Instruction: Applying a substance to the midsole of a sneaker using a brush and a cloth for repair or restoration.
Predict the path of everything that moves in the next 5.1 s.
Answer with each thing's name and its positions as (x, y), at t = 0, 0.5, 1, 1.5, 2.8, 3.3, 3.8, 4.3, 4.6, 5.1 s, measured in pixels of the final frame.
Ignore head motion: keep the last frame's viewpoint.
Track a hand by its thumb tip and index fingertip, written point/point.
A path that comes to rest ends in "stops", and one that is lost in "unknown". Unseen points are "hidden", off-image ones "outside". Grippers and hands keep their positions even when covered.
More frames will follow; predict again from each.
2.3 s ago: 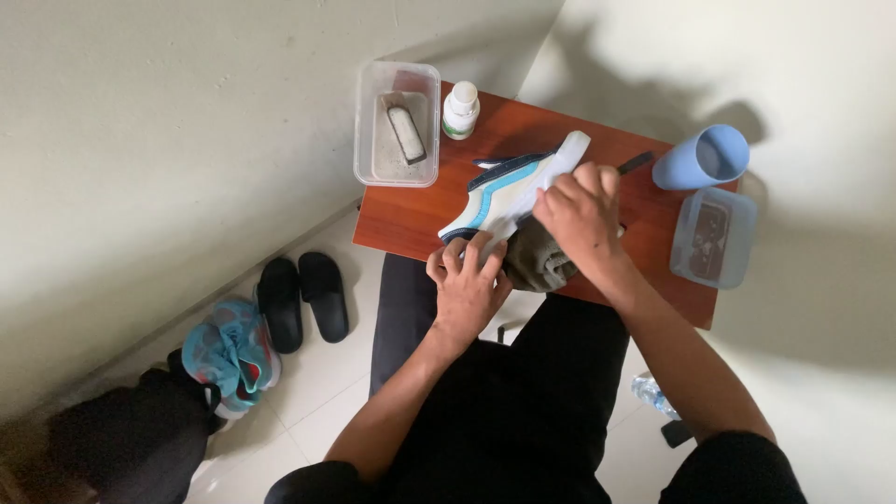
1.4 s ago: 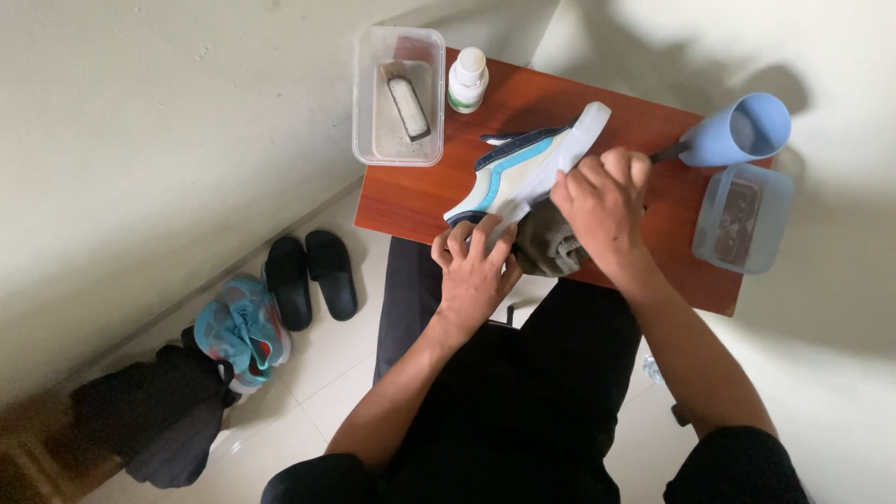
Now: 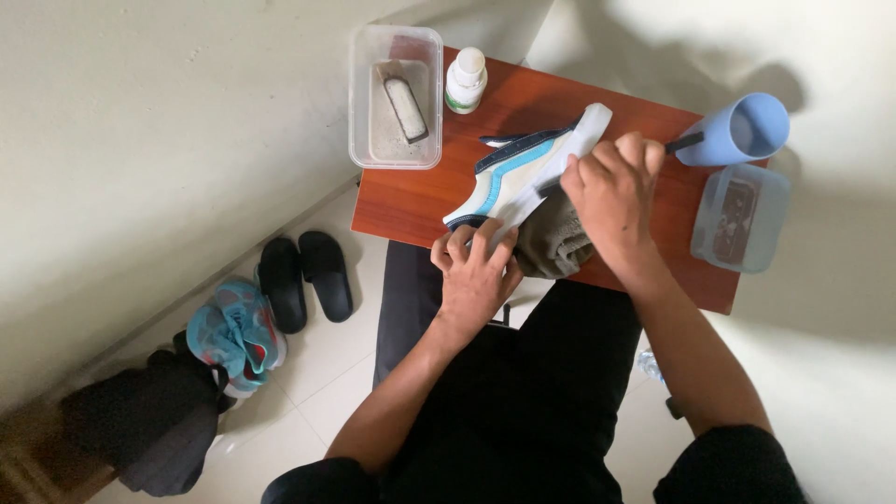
black long-handled brush: (622, 164) (614, 224) (636, 205) (617, 202) (629, 191) (605, 205) (583, 231) (596, 212) (596, 216) (587, 220)
right hand: (572, 155)/(587, 179) (573, 210)/(595, 229) (582, 181)/(606, 201) (561, 187)/(589, 205) (574, 175)/(602, 200) (555, 189)/(581, 217) (532, 217)/(563, 244) (550, 191)/(576, 223) (549, 201)/(579, 230) (533, 206)/(564, 232)

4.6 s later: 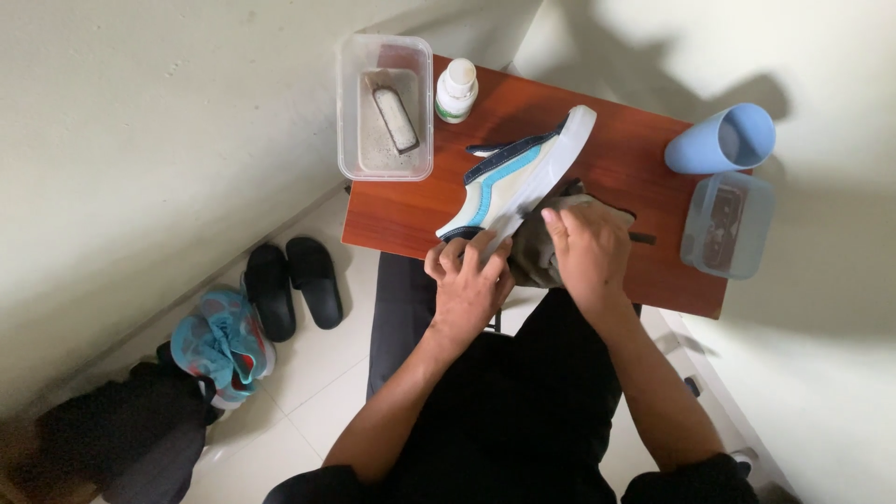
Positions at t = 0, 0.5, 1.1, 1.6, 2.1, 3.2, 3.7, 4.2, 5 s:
black long-handled brush: (588, 227) (579, 232) (575, 239) (617, 201) (603, 209) (560, 230) (557, 202) (564, 233) (638, 157)
left hand: (500, 264)/(508, 243) (499, 265)/(508, 242) (498, 263)/(508, 242) (499, 264)/(507, 243) (499, 265)/(506, 242) (501, 266)/(507, 244) (498, 265)/(507, 242) (497, 252)/(505, 243) (477, 259)/(489, 250)
right hand: (541, 212)/(571, 240) (526, 217)/(557, 243) (530, 220)/(557, 247) (569, 182)/(596, 211) (556, 191)/(587, 218) (560, 216)/(546, 232) (554, 192)/(541, 214) (561, 219)/(548, 242) (613, 138)/(617, 161)

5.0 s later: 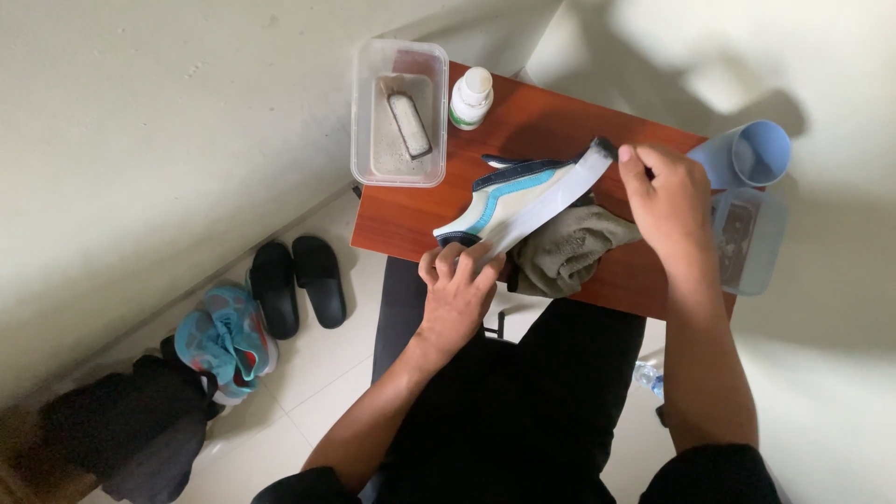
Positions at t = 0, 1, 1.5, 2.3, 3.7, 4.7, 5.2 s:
black long-handled brush: (651, 171) (596, 242) (598, 230) (619, 218) (596, 233) (616, 223) (614, 242)
left hand: (485, 268)/(498, 259) (507, 268)/(506, 269) (492, 265)/(498, 264) (490, 272)/(502, 260) (497, 278)/(504, 258) (498, 278)/(504, 259) (504, 280)/(505, 256)
right hand: (627, 151)/(629, 174) (541, 244)/(564, 241) (541, 228)/(565, 230) (561, 210)/(585, 217) (538, 229)/(563, 233) (551, 216)/(580, 227) (580, 225)/(593, 238)

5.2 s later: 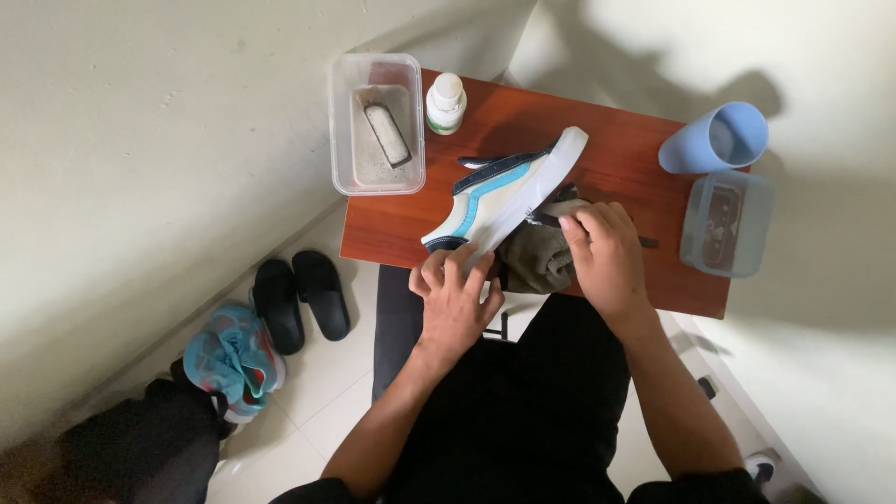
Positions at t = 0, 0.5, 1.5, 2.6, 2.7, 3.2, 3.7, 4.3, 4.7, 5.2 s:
black long-handled brush: (594, 231) (649, 246) (710, 225) (726, 252) stops
olive-grey cloth: (540, 252) (540, 252) (540, 252) (587, 245) (595, 241) (631, 259) (617, 256) (612, 247) (574, 251) (562, 250)
left hand: (491, 278)/(489, 254) (593, 285)/(603, 260) (613, 275)/(621, 258) (599, 262)/(591, 248) (598, 249)/(596, 240) (632, 257)/(622, 233) (617, 240)/(620, 233) (584, 267)/(581, 248) (494, 282)/(482, 269) (480, 269)/(463, 253)
right hand: (560, 217)/(575, 229) (642, 243)/(640, 234) (693, 230)/(714, 221) (605, 242)/(604, 234) (617, 236)/(620, 219) (648, 232)/(643, 234) (627, 281)/(628, 250) (697, 245)/(673, 243) (547, 240)/(559, 228) (478, 245)/(498, 241)

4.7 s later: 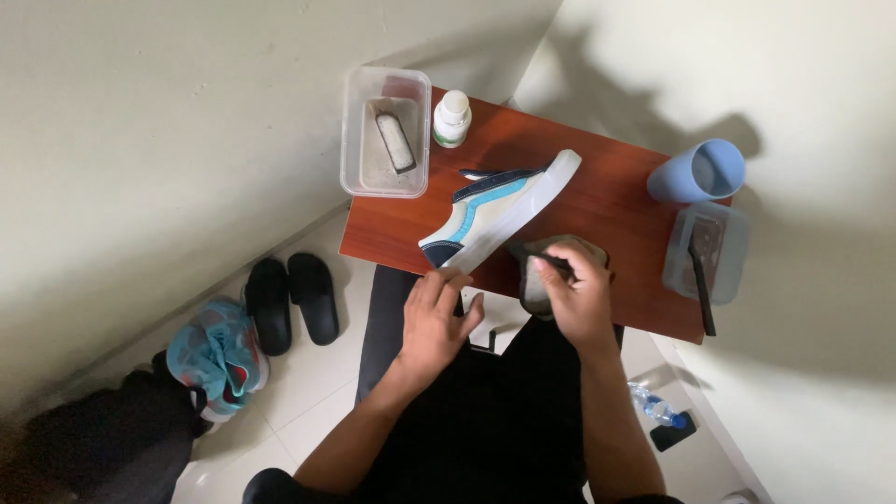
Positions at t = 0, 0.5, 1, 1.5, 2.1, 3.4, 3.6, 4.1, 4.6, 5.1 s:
cream sneaker with blue stripe: (496, 211) (492, 208) (491, 206) (489, 206) (491, 206) (485, 207) (485, 205) (483, 206) (403, 215) (403, 215)
black long-handled brush: (701, 284) (701, 284) (701, 284) (701, 284) (701, 284) (701, 284) (701, 284) (701, 284) (701, 284) (613, 205)
olive-grey cloth: (557, 270) (541, 268) (538, 264) (523, 252) (558, 253) (517, 234) (513, 238) (539, 229) (531, 236) (470, 217)
left hand: (480, 294)/(470, 280) (468, 281)/(453, 264) (463, 277)/(453, 262) (460, 276)/(453, 261) (466, 275)/(456, 262) (466, 279)/(459, 266) (468, 279)/(459, 269) (469, 279)/(458, 268) (489, 303)/(483, 289) (569, 256)/(576, 238)
right hand: (533, 257)/(544, 248) (467, 258)/(487, 256) (488, 238)/(515, 242) (520, 202)/(533, 224) (618, 188)/(621, 207) (558, 187)/(553, 178) (544, 198)/(537, 190) (519, 254)/(511, 248) (571, 249)/(574, 243) (607, 211)/(617, 202)

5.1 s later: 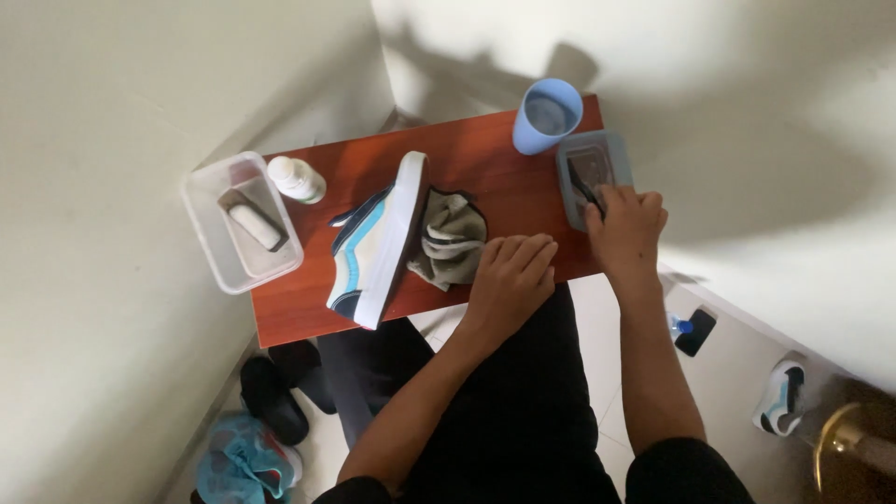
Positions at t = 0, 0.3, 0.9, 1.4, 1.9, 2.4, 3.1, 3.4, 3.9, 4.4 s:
cream sneaker with blue stripe: (375, 241) (375, 241) (375, 241) (375, 241) (510, 217) (508, 219) (508, 219) (508, 219) (502, 231) (496, 246)
black long-handled brush: (595, 202) (597, 177) (595, 185) (653, 209) (615, 144) (625, 143) (670, 242) (692, 221) (633, 182) (652, 224)
olive-grey cloth: (449, 239) (449, 239) (449, 239) (449, 239) (449, 239) (449, 239) (616, 235) (625, 247) (610, 261) (610, 261)
left hand: (550, 261)/(557, 243) (559, 220)/(563, 211) (553, 235)/(549, 220) (465, 295)/(457, 288) (462, 300)/(440, 278) (493, 321)/(476, 299) (610, 300)/(610, 284) (536, 306)/(533, 290) (453, 302)/(442, 282) (492, 304)/(493, 284)
right hand: (588, 208)/(599, 198) (600, 195)/(597, 187) (594, 196)/(590, 185) (655, 222)/(644, 210) (596, 148)/(586, 154) (601, 150)/(583, 153) (614, 255)/(640, 248) (650, 215)/(653, 206) (588, 189)/(593, 209) (615, 213)/(633, 248)

